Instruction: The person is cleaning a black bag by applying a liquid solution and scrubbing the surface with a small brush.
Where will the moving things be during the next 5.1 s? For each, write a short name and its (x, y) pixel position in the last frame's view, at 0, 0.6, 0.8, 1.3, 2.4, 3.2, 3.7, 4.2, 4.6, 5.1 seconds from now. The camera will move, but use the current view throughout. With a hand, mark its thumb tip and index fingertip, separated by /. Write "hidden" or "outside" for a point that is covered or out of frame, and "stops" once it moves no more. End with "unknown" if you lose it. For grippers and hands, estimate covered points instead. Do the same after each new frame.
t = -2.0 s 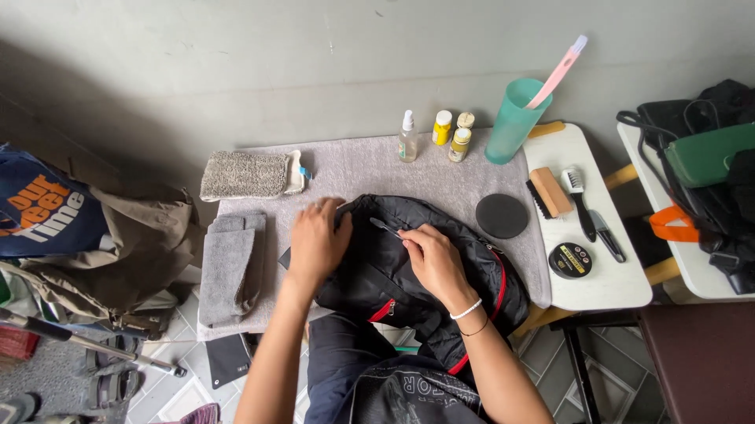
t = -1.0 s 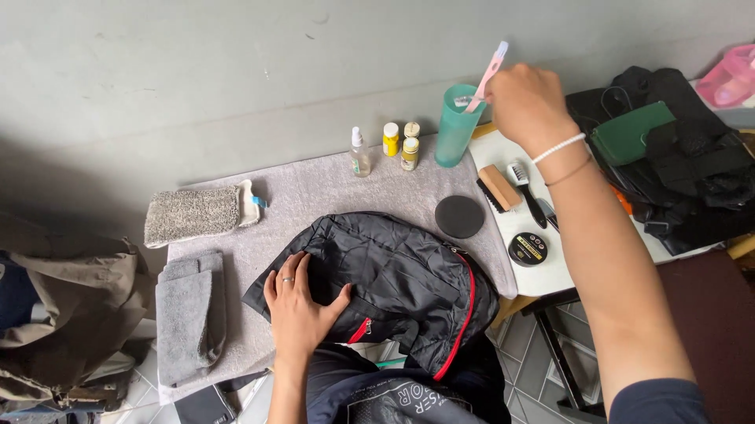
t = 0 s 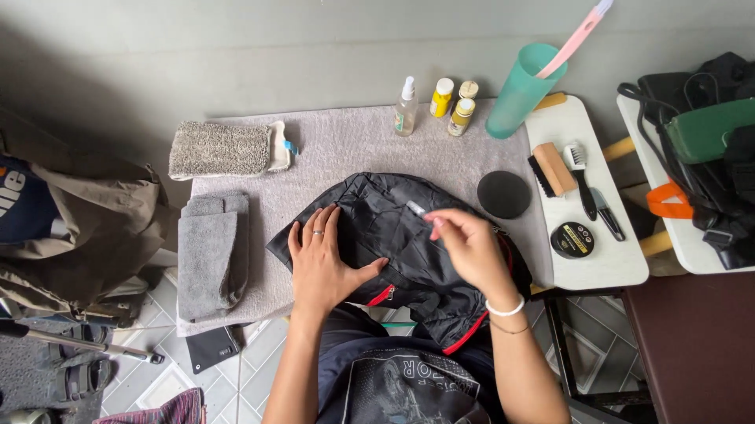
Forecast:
clear toothbrush: (432, 220) (408, 247) (414, 249) (411, 264) (431, 253) (438, 248) (424, 250) (429, 234) (421, 233) (417, 231)
left hand: (387, 264)/(339, 210) (393, 272)/(339, 208) (394, 274)/(339, 207) (398, 284)/(342, 208) stops
right hand: (440, 223)/(427, 216) (419, 261)/(410, 255) (423, 263)/(413, 259) (429, 268)/(418, 264) (444, 268)/(434, 262) (453, 260)/(442, 255) (441, 256)/(431, 252) (437, 246)/(428, 244) (430, 248)/(420, 248) (426, 242)/(418, 241)

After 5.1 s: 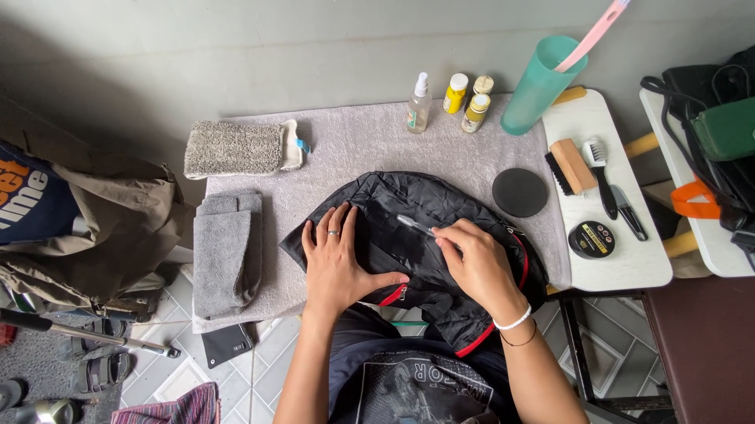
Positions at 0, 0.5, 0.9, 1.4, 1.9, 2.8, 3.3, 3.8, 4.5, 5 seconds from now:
clear toothbrush: (429, 232) (418, 239) (416, 229) (415, 220) (604, 63) (461, 200) (433, 225) (425, 226) (421, 219) (421, 206)
right hand: (439, 244)/(431, 242) (434, 240)/(423, 239) (431, 235)/(420, 234) (426, 228)/(418, 227) (624, 73)/(607, 72) (482, 207)/(468, 201) (444, 239)/(435, 231) (440, 232)/(429, 226) (435, 226)/(424, 221) (430, 218)/(420, 212)

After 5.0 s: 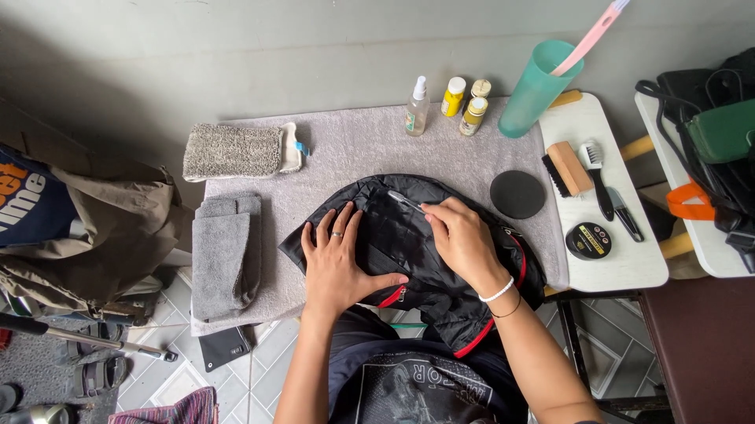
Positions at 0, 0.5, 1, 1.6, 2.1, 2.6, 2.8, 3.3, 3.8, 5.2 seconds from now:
clear toothbrush: (419, 207) (405, 210) (406, 204) (422, 213) (434, 227) (435, 238) (439, 240) (451, 232) (461, 235) (446, 233)
right hand: (428, 219)/(418, 213) (420, 215)/(411, 210) (415, 213)/(406, 210) (432, 225)/(422, 220) (448, 235)/(437, 229) (453, 242)/(441, 235) (456, 243)/(444, 236) (462, 246)/(451, 240) (473, 245)/(460, 240) (460, 243)/(449, 239)

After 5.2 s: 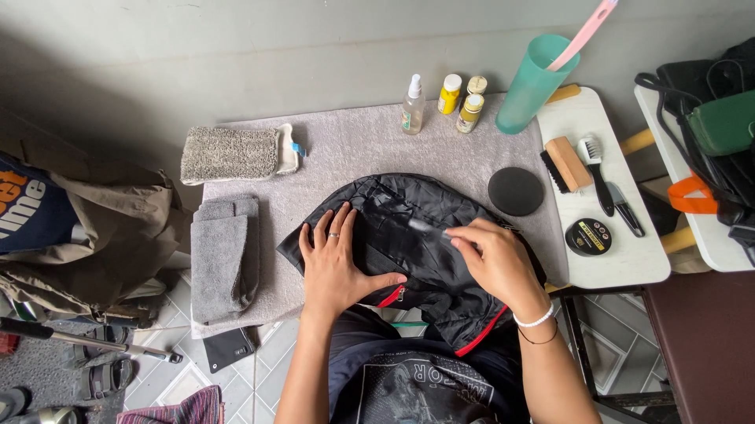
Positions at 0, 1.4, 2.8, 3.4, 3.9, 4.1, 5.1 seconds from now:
clear toothbrush: (442, 233) (431, 219) (458, 171) stops
round black sponge pad: (516, 191) (516, 191) (386, 204) (364, 212) (364, 213) (366, 215) (395, 240)
left hand: (410, 282)/(355, 212) (410, 283)/(354, 212) (357, 247)/(326, 203) (340, 224)/(319, 195) (333, 225)/(320, 196) (336, 226)/(325, 200) (335, 219)/(329, 204)
right hand: (457, 243)/(446, 239) (446, 229)/(436, 220) (400, 209)/(376, 196) (358, 235)/(344, 230) (361, 241)/(349, 232) (364, 244)/(352, 233) (397, 264)/(375, 253)

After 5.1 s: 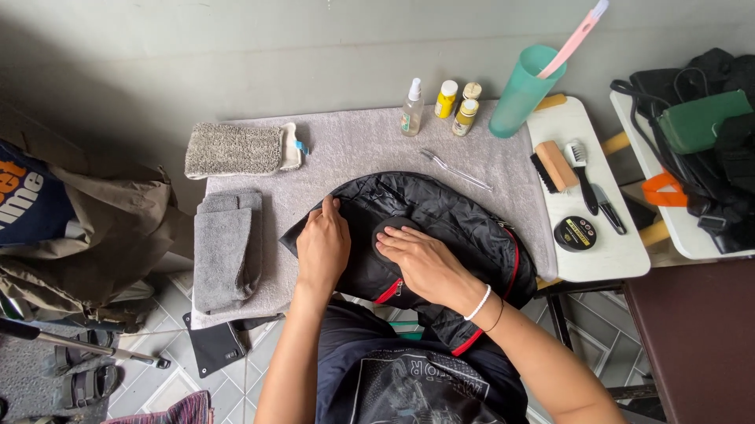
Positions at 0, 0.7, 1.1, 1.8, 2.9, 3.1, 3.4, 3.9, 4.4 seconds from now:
round black sponge pad: (396, 237) (397, 240) (398, 240) (398, 223) (414, 227) (429, 228) (431, 219) (377, 197) (405, 226)
left hand: (339, 216)/(333, 202) (339, 220)/(334, 204) (344, 220)/(343, 204) (373, 187)/(378, 184) (368, 184)/(377, 181) (367, 184)/(377, 181) (354, 185)/(375, 183) stops
right hand: (399, 259)/(378, 249) (400, 260)/(378, 251) (403, 262)/(378, 249) (405, 232)/(376, 223) (425, 236)/(404, 227) (438, 239)/(414, 234) (439, 213)/(418, 214) (381, 211)/(362, 210) (411, 235)/(389, 233)

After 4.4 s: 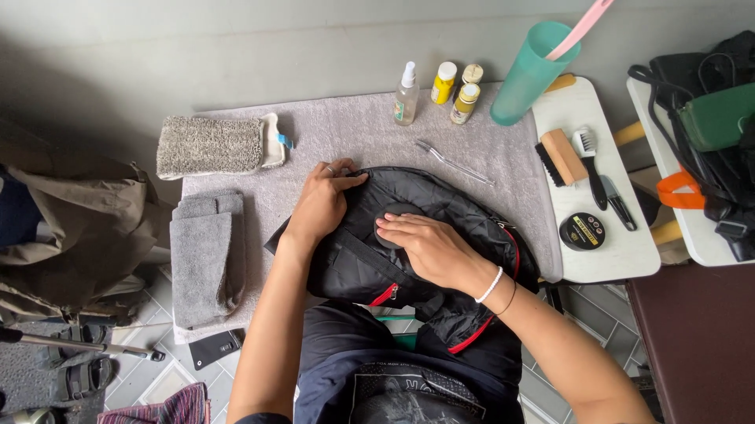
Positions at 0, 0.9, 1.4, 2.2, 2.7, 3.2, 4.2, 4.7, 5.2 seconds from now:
round black sponge pad: (398, 225) (397, 201) (381, 229) (416, 226) (343, 197) (365, 160) (367, 163) (355, 219) (376, 181)
left hand: (341, 184)/(365, 181) (336, 181)/(365, 176) (336, 180)/(364, 175) (341, 177)/(360, 171) (321, 166)/(328, 154) (326, 168)/(330, 158) (345, 175)/(326, 164) (344, 177)/(331, 173) (339, 175)/(332, 170)
right hand: (404, 237)/(381, 233) (410, 205)/(379, 196) (386, 244)/(361, 240) (425, 223)/(402, 211) (341, 206)/(335, 191) (362, 164)/(365, 156) (361, 168)/(368, 158) (349, 224)/(351, 212) (371, 183)/(376, 170)

